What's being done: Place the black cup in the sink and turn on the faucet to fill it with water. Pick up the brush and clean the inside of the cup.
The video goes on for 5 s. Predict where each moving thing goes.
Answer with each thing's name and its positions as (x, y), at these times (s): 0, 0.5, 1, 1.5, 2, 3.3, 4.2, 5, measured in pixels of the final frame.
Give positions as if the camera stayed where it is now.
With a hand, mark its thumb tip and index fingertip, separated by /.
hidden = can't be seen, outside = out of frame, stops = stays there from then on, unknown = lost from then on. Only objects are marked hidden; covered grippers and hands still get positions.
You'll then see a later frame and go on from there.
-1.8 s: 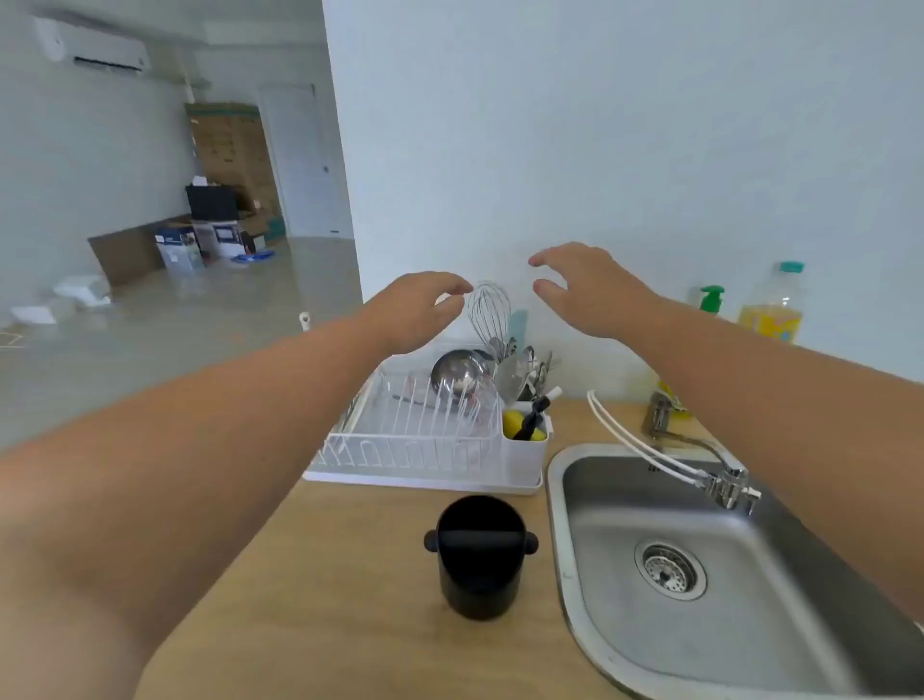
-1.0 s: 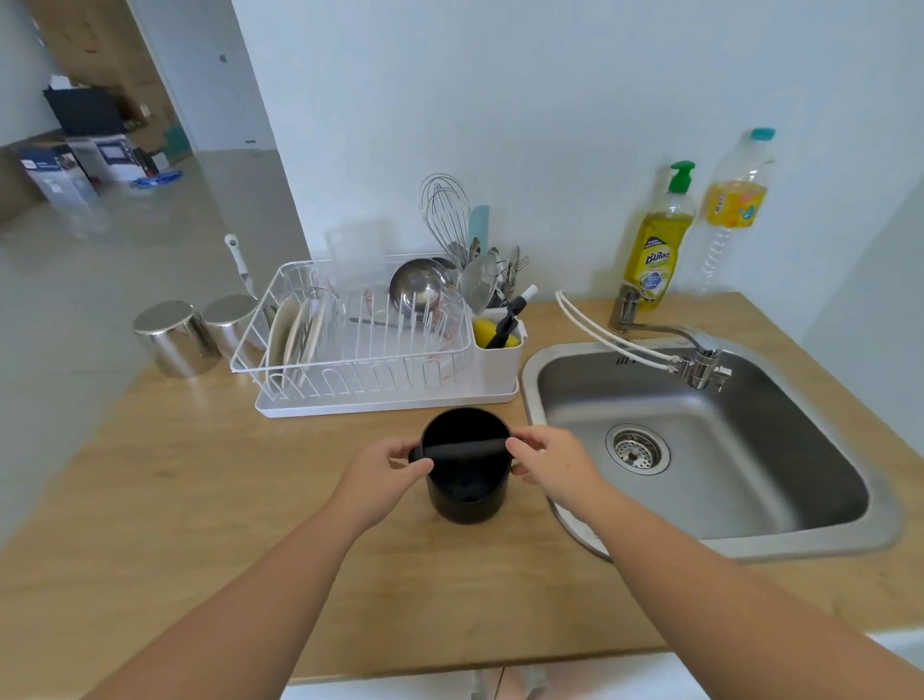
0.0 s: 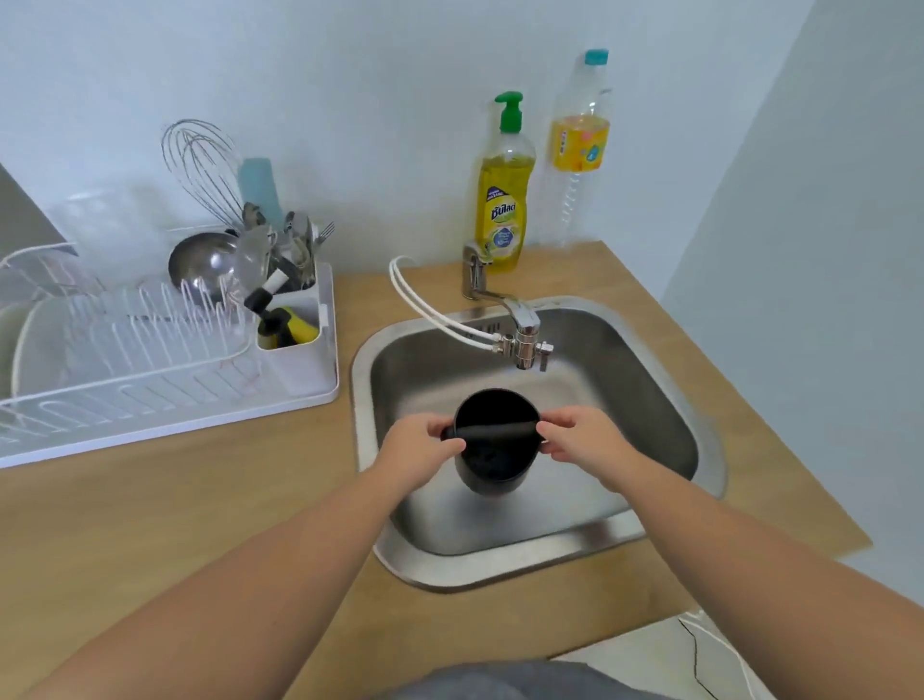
black cup with crossbar: (495, 440) (514, 457) stops
black cleaning brush: (271, 318) (271, 318) (271, 318) (271, 318) (271, 318) (271, 318) (321, 270) (570, 458)
left hand: (460, 441)/(467, 426) (482, 464)/(481, 464) (485, 464)/(471, 446) (478, 460)/(478, 451) (478, 457)/(477, 451) (260, 309)/(218, 272) (274, 216)/(254, 179) (477, 474)/(463, 440)
right hand: (545, 427)/(535, 421) (554, 448)/(547, 455) (549, 420)/(548, 415) (485, 269)/(484, 258) (480, 249)/(485, 247) (355, 318)/(335, 313) (355, 323)/(335, 300) (611, 460)/(587, 449)

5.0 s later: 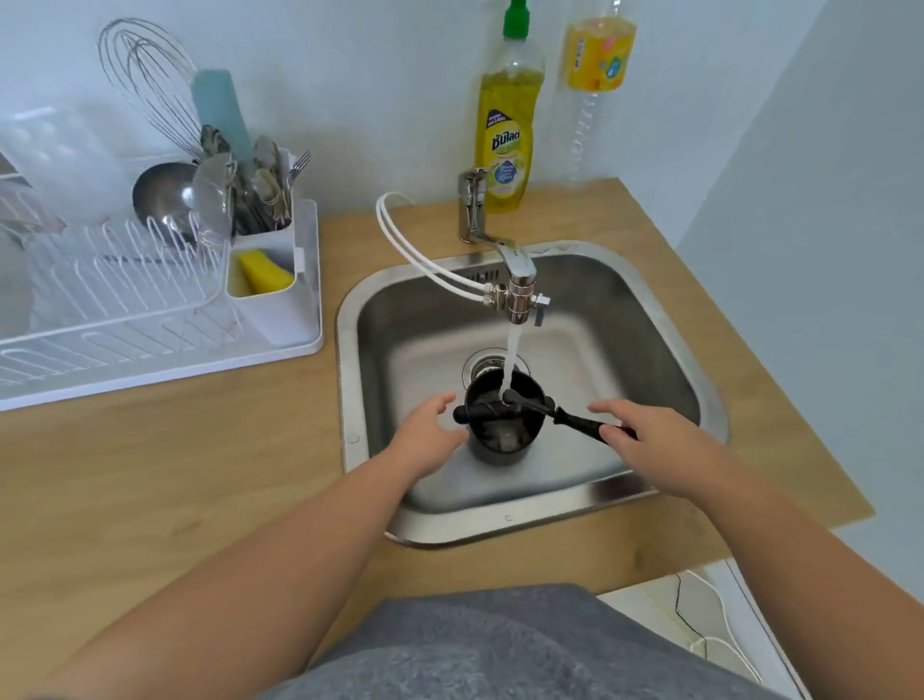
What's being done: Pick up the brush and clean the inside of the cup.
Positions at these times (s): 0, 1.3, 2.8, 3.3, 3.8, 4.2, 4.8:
black cleaning brush: (563, 417) (563, 408) (564, 394) (543, 390) (552, 420) (524, 414) (533, 415)
left hand: (466, 430)/(454, 394) (477, 424)/(476, 416) (479, 425)/(477, 423) (478, 425)/(475, 424) (480, 420)/(474, 421) (482, 421)/(473, 430) (487, 424)/(469, 436)
right hand: (606, 421)/(582, 409) (591, 408)/(563, 398) (587, 391)/(576, 404) (564, 385)/(547, 384) (578, 419)/(566, 416) (548, 417)/(547, 421) (554, 397)/(566, 402)

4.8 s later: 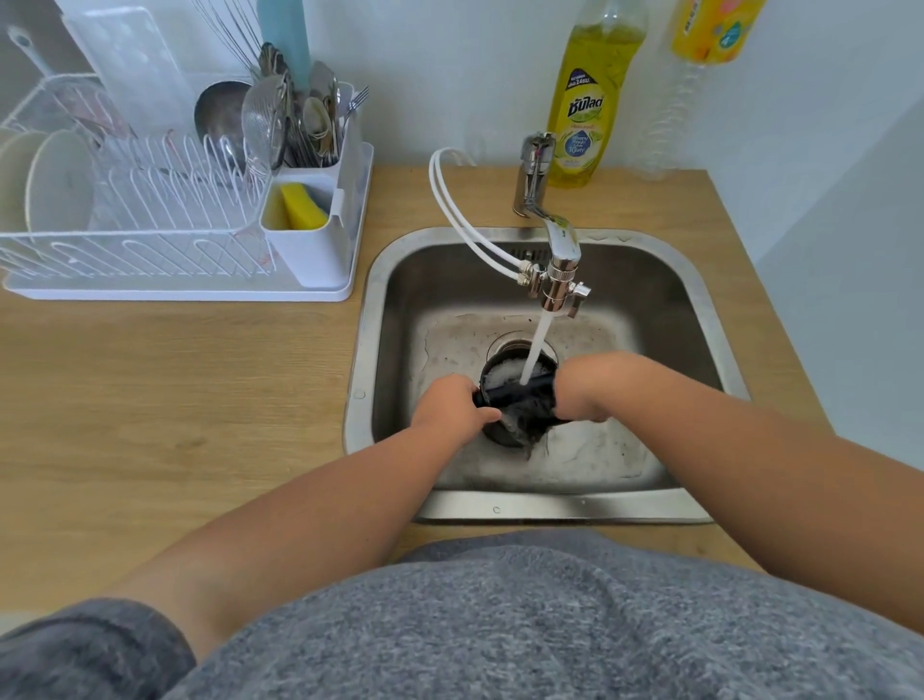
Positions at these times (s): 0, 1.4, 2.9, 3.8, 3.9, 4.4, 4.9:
black cup with crossbar: (518, 398) (493, 402) (514, 397) (510, 400) (511, 395) stops
black cleaning brush: (546, 411) (537, 425) (536, 434) (538, 418) (538, 416) (539, 407) (560, 389)
left hand: (498, 409)/(476, 417) (483, 385)/(459, 383) (482, 393)/(469, 391) (493, 411)/(474, 409) (493, 408)/(474, 408) (496, 407)/(474, 407) (493, 405)/(467, 409)
right hand: (573, 397)/(584, 405) (539, 416)/(538, 432) (557, 429)/(566, 445) (559, 424)/(548, 421) (559, 423)/(542, 416) (565, 412)/(570, 424) (575, 394)/(585, 420)

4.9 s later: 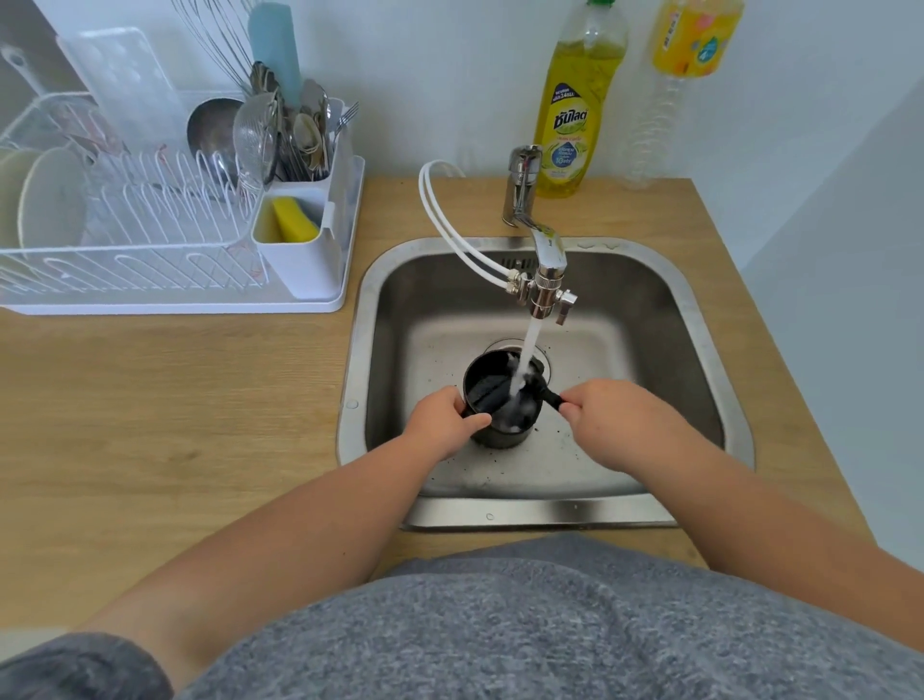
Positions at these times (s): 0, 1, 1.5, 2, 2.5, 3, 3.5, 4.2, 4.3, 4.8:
black cleaning brush: (550, 395) (525, 401) (550, 404) (539, 436) (535, 421) (547, 408) (549, 448) (534, 395) (528, 416) (532, 383)
left hand: (486, 412)/(460, 416) (486, 409)/(463, 410) (487, 409)/(463, 409) (487, 410)/(463, 412) (492, 424)/(471, 423) (494, 425)/(480, 421) (493, 423)/(473, 419) (494, 423)/(481, 416) (490, 423)/(477, 415) (478, 415)/(458, 412)
right hand: (565, 399)/(575, 425) (541, 402)/(553, 422) (563, 404)/(559, 412) (559, 443)/(549, 428) (546, 411)/(527, 415) (549, 393)/(531, 397) (546, 426)/(535, 445) (532, 392)/(522, 397) (527, 406)/(516, 421) (550, 402)/(537, 378)

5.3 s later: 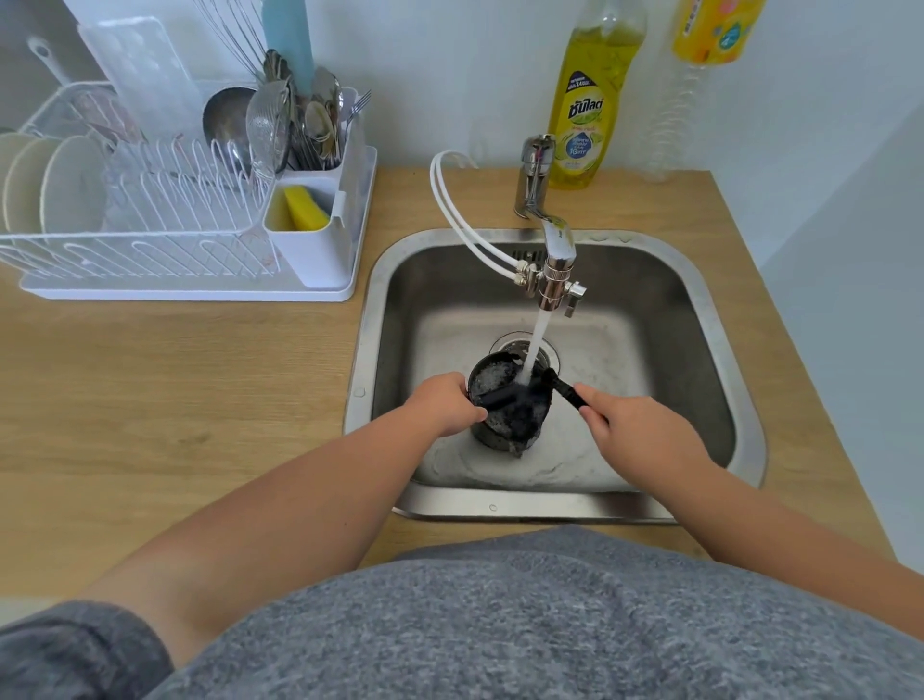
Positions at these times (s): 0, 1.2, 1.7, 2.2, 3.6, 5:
black cup with crossbar: (510, 400) (511, 399) (520, 407) (521, 408) (477, 406) (493, 404)
black cleaning brush: (566, 391) (554, 351) (572, 360) (554, 371) (553, 387) (596, 377)
left hand: (485, 409)/(465, 402) (473, 391)/(467, 386) (482, 388)/(487, 379) (482, 386)/(486, 377) (481, 390)/(456, 376) (461, 395)/(452, 398)
right hand: (583, 402)/(568, 380) (558, 344)/(561, 337) (560, 370)/(557, 374) (551, 382)/(544, 385) (586, 370)/(576, 381) (655, 367)/(641, 387)

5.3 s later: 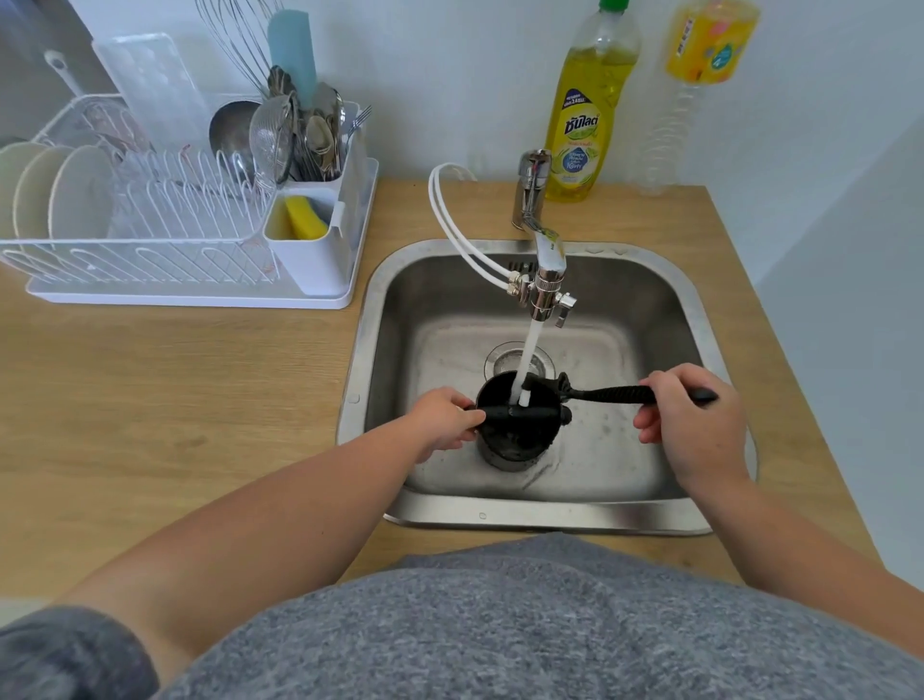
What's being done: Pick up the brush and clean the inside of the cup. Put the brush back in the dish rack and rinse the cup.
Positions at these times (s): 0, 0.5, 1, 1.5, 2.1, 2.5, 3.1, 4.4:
black cleaning brush: (598, 394) (613, 389) (590, 395) (572, 387) (500, 363) (518, 368) (407, 161) (274, 180)
left hand: (482, 410)/(477, 409) (490, 391)/(477, 381) (516, 360)/(519, 359) (524, 345)/(531, 337) (504, 312)/(511, 299) (465, 365)/(464, 350) (441, 434)/(442, 393) (470, 417)/(464, 395)
right hand: (656, 380)/(641, 399) (670, 387)/(657, 392) (643, 400)/(640, 408) (633, 407)/(628, 416) (508, 411)/(494, 384) (494, 387)/(493, 382) (364, 177)/(359, 171) (519, 393)/(507, 392)

